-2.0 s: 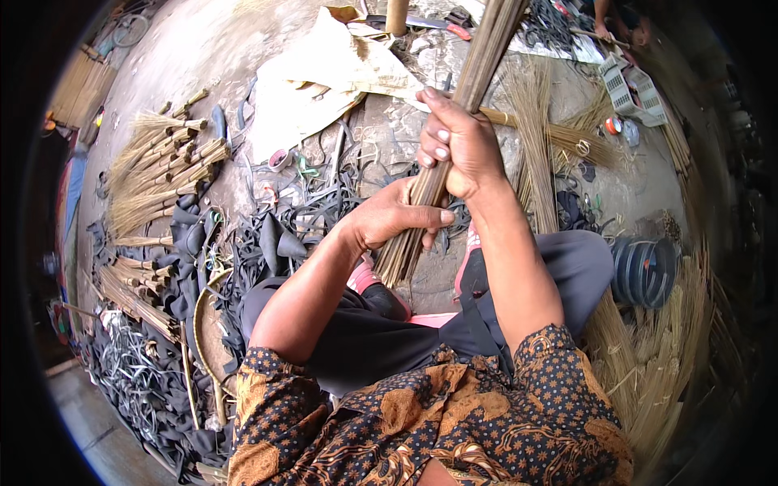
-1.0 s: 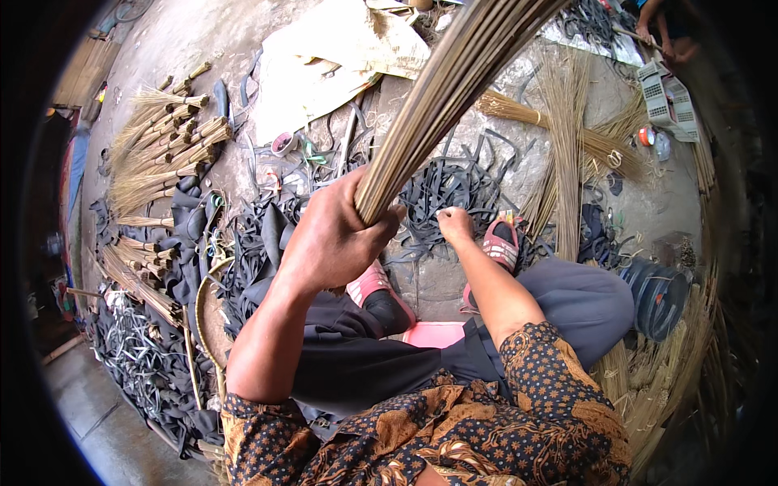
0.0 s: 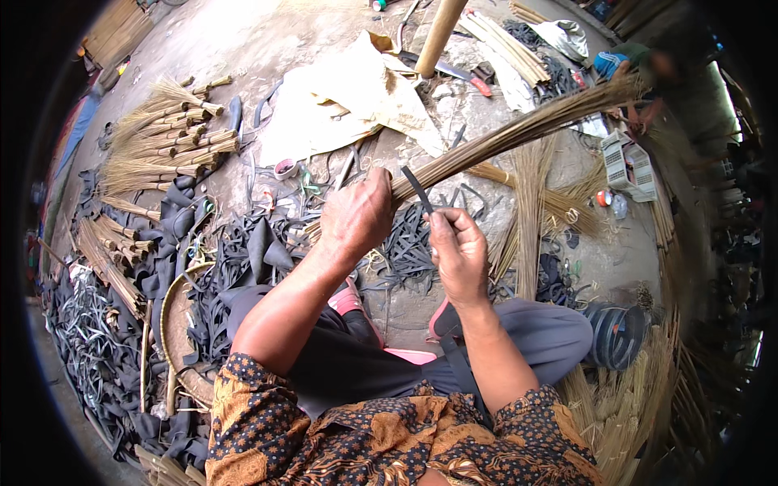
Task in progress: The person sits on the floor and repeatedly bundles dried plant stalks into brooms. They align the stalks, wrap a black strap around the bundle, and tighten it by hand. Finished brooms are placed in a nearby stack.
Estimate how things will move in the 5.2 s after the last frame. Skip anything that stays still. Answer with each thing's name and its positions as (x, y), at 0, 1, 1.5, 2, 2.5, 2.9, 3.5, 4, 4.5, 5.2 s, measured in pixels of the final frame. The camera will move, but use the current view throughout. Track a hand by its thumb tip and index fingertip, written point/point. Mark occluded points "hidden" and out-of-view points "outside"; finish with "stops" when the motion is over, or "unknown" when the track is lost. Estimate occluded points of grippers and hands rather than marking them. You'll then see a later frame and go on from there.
bundle of dried stalks: (486, 146) (542, 246) (528, 212) (502, 185) (545, 253) (515, 207) (485, 186) (537, 193) (526, 201) (487, 152)
black rubber strap: (418, 191) (443, 278) (433, 233) (422, 241) (447, 285) (418, 206) (428, 241) (446, 256) (438, 241) (433, 217)
left hand: (391, 198)/(377, 185) (448, 327)/(446, 314) (421, 250)/(414, 244) (421, 231)/(408, 219) (458, 323)/(437, 321) (426, 254)/(413, 244) (425, 252)/(415, 240) (456, 257)/(442, 277) (441, 258)/(421, 244) (442, 227)/(426, 227)
right hand: (433, 220)/(427, 220) (446, 261)/(442, 251) (423, 223)/(434, 227) (424, 276)/(426, 278) (454, 271)/(449, 265) (432, 234)/(436, 229) (447, 264)/(438, 276) (466, 275)/(462, 275) (460, 251)/(466, 229) (449, 237)/(455, 235)

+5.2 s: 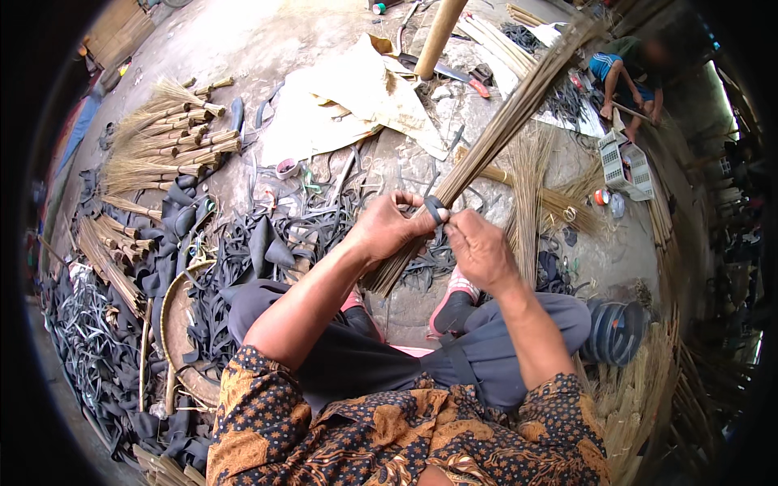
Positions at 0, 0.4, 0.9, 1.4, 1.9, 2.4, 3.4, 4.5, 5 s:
bundle of dried stalks: (486, 146) (457, 120) (447, 108) (381, 108) (427, 29) (376, 83) hidden hidden hidden
black rubber strap: (434, 209) (422, 190) (425, 186) (435, 251) (455, 119) hidden hidden hidden hidden
bundle of dried stalks: (526, 207) (526, 207) (526, 207) (526, 207) (526, 207) (526, 207) (526, 207) (590, 218) (467, 42)
left hand: (443, 218)/(428, 219) (427, 193)/(425, 194) (436, 197)/(426, 171) (430, 172)/(424, 180) (471, 72)/(458, 86) (420, 157)/(416, 155) (242, 188)/(239, 194) (427, 146)/(415, 141) (565, 66)/(545, 95)
right hand: (450, 228)/(456, 226) (436, 214)/(443, 206) (422, 235)/(430, 197) (402, 305)/(405, 300) (527, 246)/(537, 223) (520, 259)/(529, 237) (565, 256)/(570, 262) (578, 242)/(574, 240) (485, 160)/(523, 108)

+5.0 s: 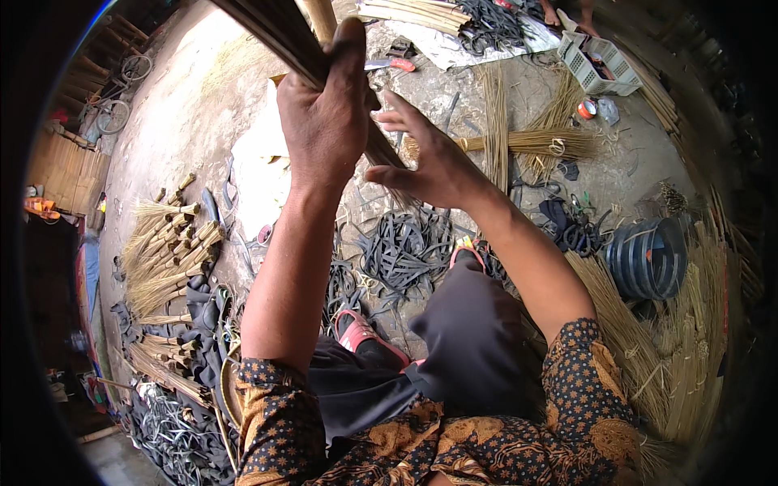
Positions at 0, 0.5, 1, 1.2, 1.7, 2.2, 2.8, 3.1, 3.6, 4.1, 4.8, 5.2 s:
bundle of dried stalks: (304, 61) (292, 126) (246, 169) (250, 177) (249, 171) (282, 117) (362, 72) (347, 104) (374, 97) (366, 86) (430, 131) (372, 153)
small bunch of loose stalks: hidden hidden (497, 172) (505, 168) (526, 141) (371, 155) hidden hidden hidden hidden hidden hidden
left hand: (352, 31)/(357, 84) (365, 142)/(370, 157) (307, 136)/(314, 160) (311, 151)/(320, 174) (313, 148)/(318, 179) (350, 140)/(361, 115) (402, 147)/(394, 124) (383, 143)/(371, 125) (395, 180)/(391, 180) (408, 224)/(401, 223) (383, 274)/(371, 266) (332, 250)/(320, 248)
right hand: (367, 185)/(392, 91) (506, 208)/(515, 211) (489, 210)/(496, 211) (500, 204)/(508, 207) (517, 196)/(519, 200) (441, 219)/(442, 211) (316, 94)/(329, 85) (330, 134)/(337, 124) (343, 108)/(350, 126) (291, 144)/(305, 147) (353, 177)/(349, 186) (392, 205)/(393, 213)

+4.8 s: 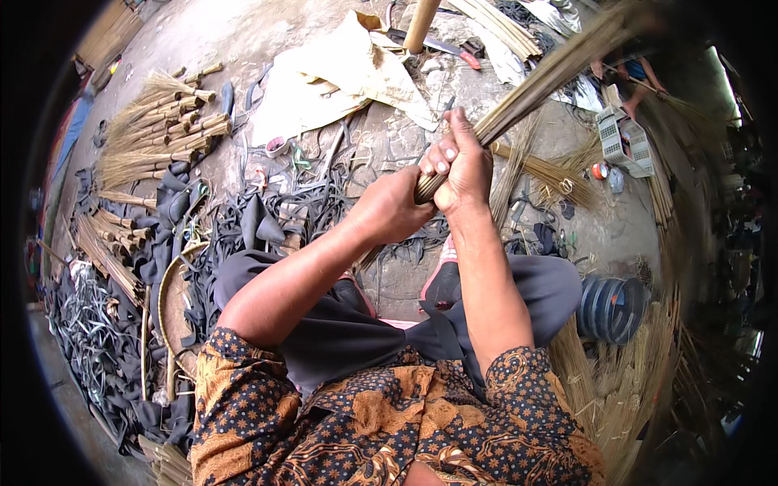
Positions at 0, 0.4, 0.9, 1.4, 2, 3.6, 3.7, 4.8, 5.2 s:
bundle of dried stalks: (504, 115) (436, 103) (404, 90) (436, 91) (473, 106) (451, 136) (448, 134) (491, 132) (474, 137)
black rubber strap: hidden hidden hidden (394, 164) (385, 151) (398, 171) (399, 176) (397, 180) (397, 188)
left hand: (429, 205)/(415, 195) (388, 165)/(373, 161) (365, 152)/(348, 147) (370, 156)/(350, 151) (372, 165)/(362, 130) (382, 185)/(377, 176) (382, 180)/(376, 173) (414, 214)/(392, 209) (393, 199)/(381, 191)
right hand: (462, 109)/(445, 116) (427, 163)/(422, 171) (391, 216)/(397, 214) (409, 169)/(402, 164) (400, 158)/(401, 177) (391, 169)/(386, 181) (396, 180)/(390, 187) (434, 194)/(432, 196) (406, 186)/(400, 204)

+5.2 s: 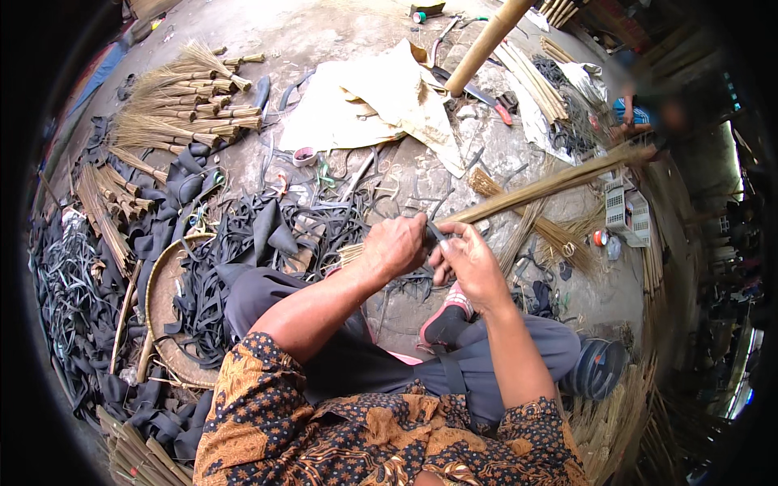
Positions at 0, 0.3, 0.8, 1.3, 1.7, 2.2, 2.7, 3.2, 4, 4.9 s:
bundle of dried stalks: (511, 198) (508, 189) (550, 179) (541, 205) (524, 208) (505, 159) (476, 139) (472, 135) (395, 125) (446, 93)
black rubber strap: (434, 232) (435, 238) (458, 245) (447, 243) (441, 235) (445, 222) (437, 199) (434, 200) (420, 246) hidden
left hand: (425, 241)/(414, 230) (433, 249)/(418, 241) (467, 245)/(451, 260) (456, 257)/(431, 245) (441, 251)/(429, 239) (454, 229)/(444, 236) (447, 205)/(444, 211) (442, 206)/(441, 211) (437, 171)/(425, 190) (462, 148)/(453, 159)
right hand: (448, 234)/(437, 249) (455, 266)/(444, 280) (471, 273)/(462, 274) (471, 254)/(475, 230) (450, 241)/(459, 236) (464, 232)/(468, 234) (448, 224)/(456, 221) (449, 212)/(460, 203) (390, 307)/(400, 308) (535, 280)/(547, 258)

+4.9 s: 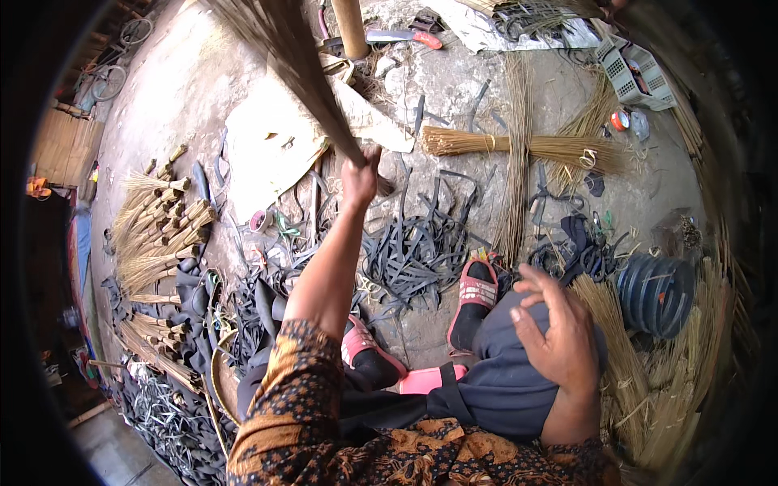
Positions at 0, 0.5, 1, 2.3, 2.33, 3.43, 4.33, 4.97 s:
bundle of dried stalks: (310, 91) (255, 105) (79, 286) hidden hidden hidden hidden hidden
left hand: (373, 136)/(372, 155) (338, 164)/(327, 152) (128, 238)/(138, 236) (292, 222)/(294, 230) (282, 228)/(287, 238) (326, 165)/(329, 161) (224, 333)/(226, 318) (382, 439)/(392, 438)
right hand: (516, 310)/(528, 266) (507, 319)/(516, 277) (502, 304)/(510, 266) (535, 271)/(538, 251) (531, 273)/(535, 253) (573, 301)/(569, 313) (414, 346)/(428, 321) (339, 292)/(358, 278)

